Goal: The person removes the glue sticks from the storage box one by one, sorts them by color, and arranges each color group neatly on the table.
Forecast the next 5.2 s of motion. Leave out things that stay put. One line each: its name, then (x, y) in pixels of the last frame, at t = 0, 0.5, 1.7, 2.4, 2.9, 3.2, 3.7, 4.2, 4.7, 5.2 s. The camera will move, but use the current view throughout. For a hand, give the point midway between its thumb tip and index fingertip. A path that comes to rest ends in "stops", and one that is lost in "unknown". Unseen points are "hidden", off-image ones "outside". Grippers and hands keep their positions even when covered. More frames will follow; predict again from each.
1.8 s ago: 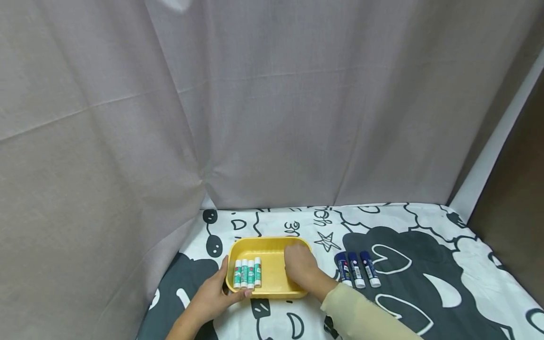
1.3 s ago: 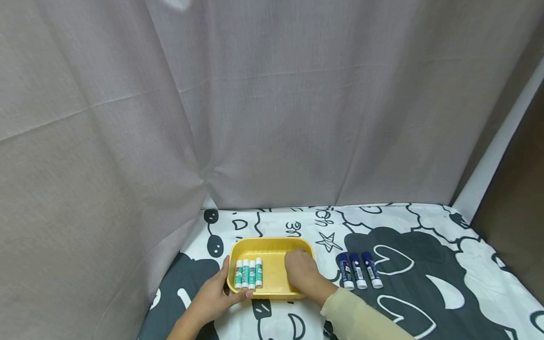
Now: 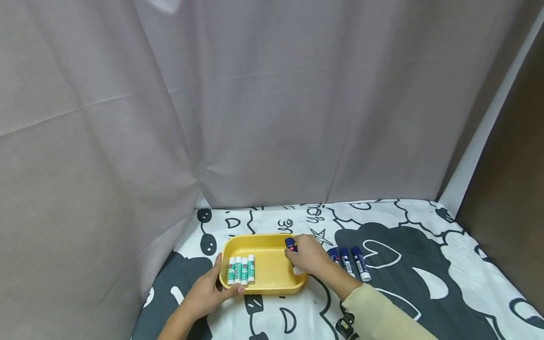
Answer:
blue glue stick: (294, 256) (301, 254) (335, 253) (358, 256) (371, 261) stops
right hand: (299, 246) (304, 249) (338, 242) (362, 244) (375, 250) (378, 252) (379, 253) (380, 250) (368, 236) (340, 232)

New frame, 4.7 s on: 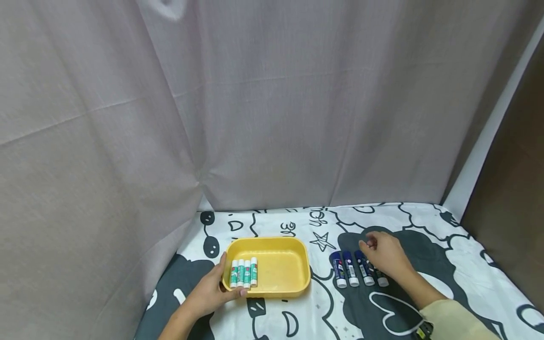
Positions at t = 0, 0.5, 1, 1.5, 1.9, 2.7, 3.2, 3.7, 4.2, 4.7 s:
green and white glue stick: (254, 272) (254, 272) (254, 272) (254, 272) (254, 272) (254, 272) (254, 272) (252, 272) (261, 264) (274, 259)
right hand: (371, 239) (343, 236) (314, 240) (294, 248) (284, 254) (269, 260) (265, 262) (260, 264) (268, 257) (281, 253)

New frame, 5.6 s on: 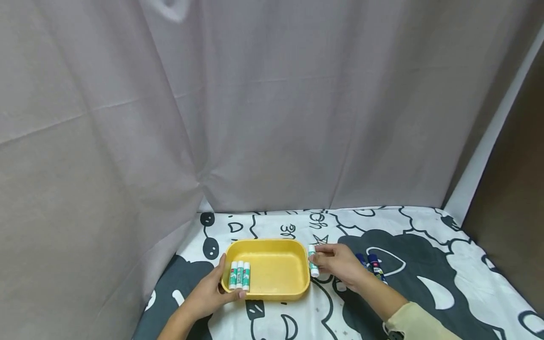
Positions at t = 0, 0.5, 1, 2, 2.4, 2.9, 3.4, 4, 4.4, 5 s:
green and white glue stick: (313, 261) (336, 273) (343, 293) (349, 313) (350, 314) (339, 306) stops
right hand: (319, 253) (339, 262) (346, 283) (350, 300) (350, 300) (339, 279) (312, 260) (290, 256) (280, 258) (269, 261)

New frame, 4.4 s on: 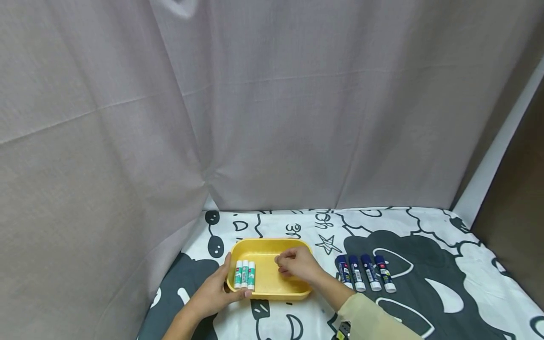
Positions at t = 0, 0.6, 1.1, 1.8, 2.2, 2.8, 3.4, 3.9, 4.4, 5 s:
green and white glue stick: (252, 276) (252, 276) (252, 276) (250, 275) (250, 274) (250, 274) (264, 266) (277, 263) (295, 262) (316, 266)
right hand: (285, 258) (274, 261) (265, 265) (261, 267) (257, 269) (256, 269) (271, 259) (283, 256) (300, 254) (319, 257)

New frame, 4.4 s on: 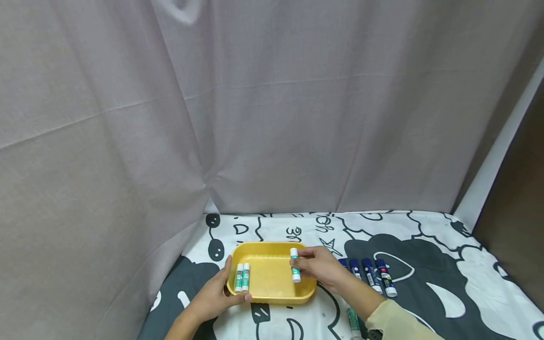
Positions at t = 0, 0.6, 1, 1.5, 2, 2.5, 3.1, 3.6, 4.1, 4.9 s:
green and white glue stick: (295, 265) (316, 269) (335, 278) (358, 299) (369, 318) (369, 317) (364, 318) (361, 309) stops
right hand: (300, 257) (320, 260) (338, 268) (359, 288) (371, 309) (372, 310) (372, 301) (346, 272) (319, 254) (293, 253)

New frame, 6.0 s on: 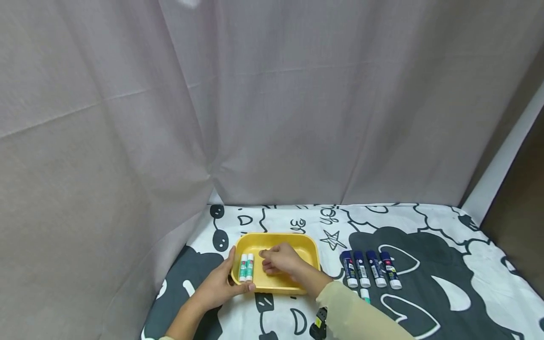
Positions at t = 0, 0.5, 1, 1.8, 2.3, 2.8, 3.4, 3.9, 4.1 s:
green and white glue stick: (250, 266) (250, 266) (247, 267) (254, 267) (263, 262) (271, 260) (289, 260) (309, 266) (317, 269)
right hand: (270, 253) (262, 257) (256, 259) (263, 260) (271, 256) (279, 252) (296, 252) (316, 257) (324, 260)

